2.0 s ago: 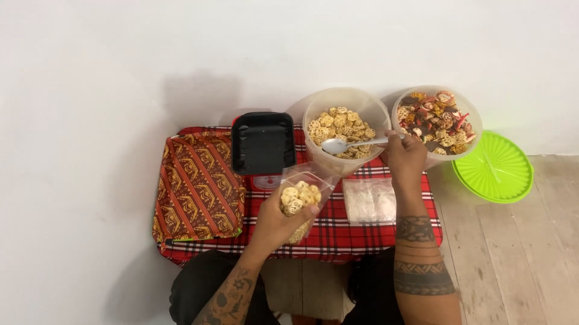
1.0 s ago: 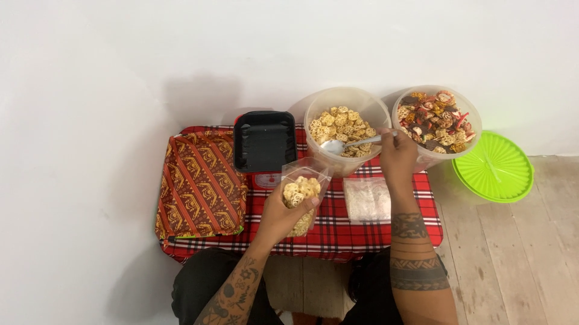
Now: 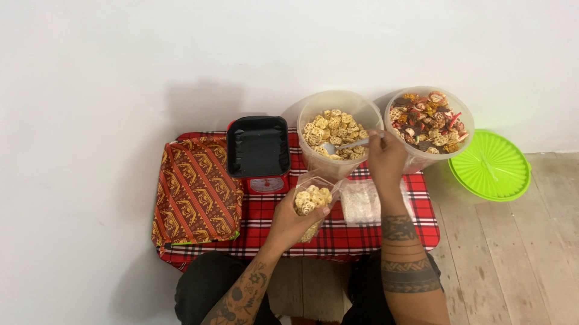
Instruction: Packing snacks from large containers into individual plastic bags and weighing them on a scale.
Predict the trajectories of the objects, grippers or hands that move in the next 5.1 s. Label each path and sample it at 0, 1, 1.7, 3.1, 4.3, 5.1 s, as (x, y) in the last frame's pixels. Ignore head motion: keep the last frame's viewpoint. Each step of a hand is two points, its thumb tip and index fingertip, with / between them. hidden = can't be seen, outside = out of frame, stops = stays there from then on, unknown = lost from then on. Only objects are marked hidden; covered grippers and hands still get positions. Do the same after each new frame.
clear plastic bag of snacks: (313, 202) (302, 209) (301, 204) (293, 204) stops
metal spoon: (348, 145) (341, 164) (319, 192) (302, 195) (308, 195) (307, 193)
left hand: (336, 212)/(314, 184) (314, 209)/(307, 196) (308, 220)/(298, 193) (312, 215)/(299, 189) stops
right hand: (372, 134)/(366, 138) (369, 146)/(362, 147) (328, 186)/(321, 183) (316, 186)/(303, 193) (330, 178)/(307, 196) (337, 175)/(313, 194)

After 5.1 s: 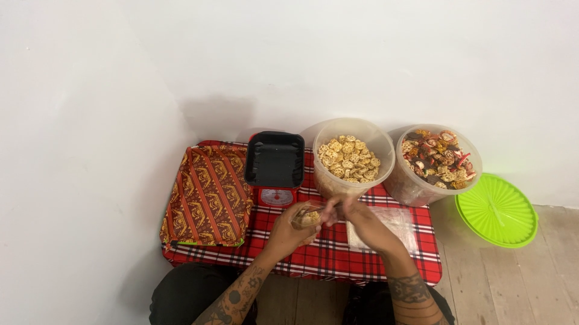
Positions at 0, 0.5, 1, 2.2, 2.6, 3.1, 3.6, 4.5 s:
clear plastic bag of snacks: (308, 218) (307, 219) (310, 218) (273, 190) (274, 192) (287, 212) (294, 226) (301, 221)
metal spoon: (321, 208) (321, 210) (327, 204) (357, 173) (348, 176) (368, 166) (355, 176) (316, 204)
left hand: (322, 230)/(313, 205) (320, 229)/(314, 205) (321, 231)/(311, 205) (279, 188)/(264, 176) (286, 193)/(271, 173) (301, 205)/(290, 192) (318, 221)/(304, 209) (319, 225)/(306, 200)
right hand: (352, 193)/(326, 210) (340, 201)/(320, 212) (362, 188)/(329, 200) (362, 163)/(357, 168) (347, 173)/(350, 173) (391, 160)/(385, 160) (385, 165)/(376, 166) (335, 194)/(318, 202)

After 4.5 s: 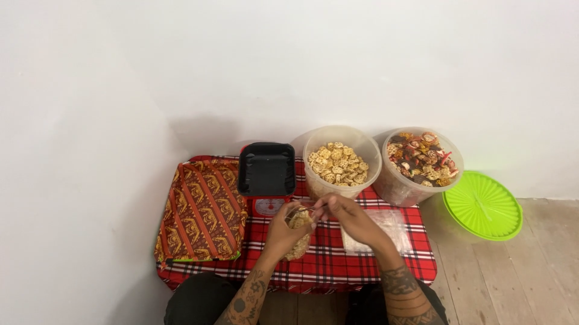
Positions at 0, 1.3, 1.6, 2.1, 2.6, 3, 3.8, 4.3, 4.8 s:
clear plastic bag of snacks: (299, 226) (303, 213) (304, 212) (306, 213) (307, 214) (308, 216) (308, 222) (309, 209) (311, 214)
metal spoon: (312, 208) (319, 200) (356, 165) (350, 173) (343, 175) (347, 172) (337, 184) (331, 197) (323, 200)
left hand: (316, 228)/(302, 205) (319, 223)/(303, 199) (319, 223)/(304, 200) (322, 224)/(306, 201) (320, 225)/(306, 202) (321, 228)/(307, 204) (324, 223)/(310, 205) (328, 221)/(312, 199) (328, 219)/(315, 196)
right hand: (330, 196)/(313, 205) (329, 194)/(326, 199) (405, 161)/(378, 163) (358, 168)/(352, 169) (345, 171)/(344, 175) (364, 163)/(354, 168) (362, 170)/(353, 175) (340, 195)/(336, 196) (342, 186)/(320, 201)

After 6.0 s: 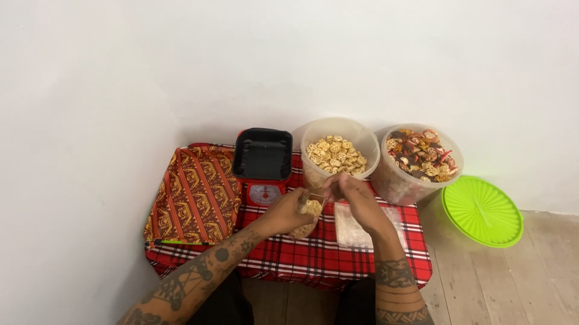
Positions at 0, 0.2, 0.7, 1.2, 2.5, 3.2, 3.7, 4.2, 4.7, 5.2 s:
right hand: (343, 173)/(324, 184) (333, 179)/(315, 194) (345, 177)/(325, 190) (347, 173)/(326, 185) (334, 180)/(318, 192) (340, 173)/(325, 185) (326, 182)/(316, 194) (339, 176)/(327, 188) (331, 176)/(324, 190) (333, 169)/(327, 183)

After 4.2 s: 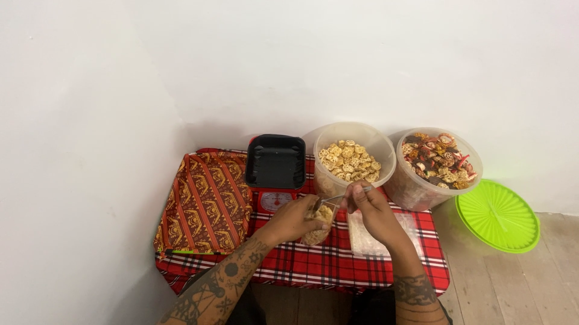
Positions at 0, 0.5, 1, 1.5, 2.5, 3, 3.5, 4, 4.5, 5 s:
clear plastic bag of snacks: (319, 221) (321, 218) (328, 219) (327, 218) (326, 221) (325, 217) (325, 216) (327, 215) (322, 213) (307, 205)
metal spoon: (337, 198) (332, 201) (338, 195) (343, 194) (351, 194) (351, 195) (353, 192) (371, 174) (371, 177) (373, 179)
left hand: (325, 226)/(318, 203) (325, 228)/(318, 201) (330, 233)/(324, 200) (328, 234)/(325, 200) (327, 239)/(325, 206) (325, 236)/(324, 209) (327, 234)/(322, 210) (330, 241)/(326, 206) (324, 233)/(321, 201) (313, 226)/(302, 188)
right hand: (357, 184)/(343, 196) (348, 185)/(340, 198) (350, 177)/(343, 191) (363, 178)/(355, 193) (372, 181)/(361, 192) (365, 187)/(361, 194) (365, 187)/(361, 190) (377, 171)/(370, 170) (374, 175)/(372, 176) (373, 182)/(381, 174)

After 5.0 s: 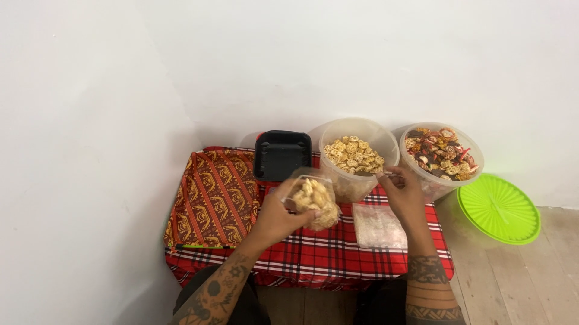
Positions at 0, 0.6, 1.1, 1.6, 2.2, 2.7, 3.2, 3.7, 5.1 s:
clear plastic bag of snacks: (313, 199) (298, 176) (288, 140) (280, 141) (281, 144) stops
metal spoon: (376, 173) (348, 155) stops
left hand: (321, 217)/(309, 181) (299, 167)/(288, 153) (282, 157)/(262, 136) (286, 159)/(272, 146) (286, 162)/(277, 148) (286, 256)/(285, 234) (290, 255)/(287, 226) stops
right hand: (377, 176)/(385, 169) (290, 210)/(301, 177) (280, 171)/(298, 157) (286, 175)/(295, 148) (312, 173)/(317, 156) (342, 235)/(339, 231) (337, 247)/(338, 238) (333, 247)/(333, 238) (328, 247)/(331, 238)

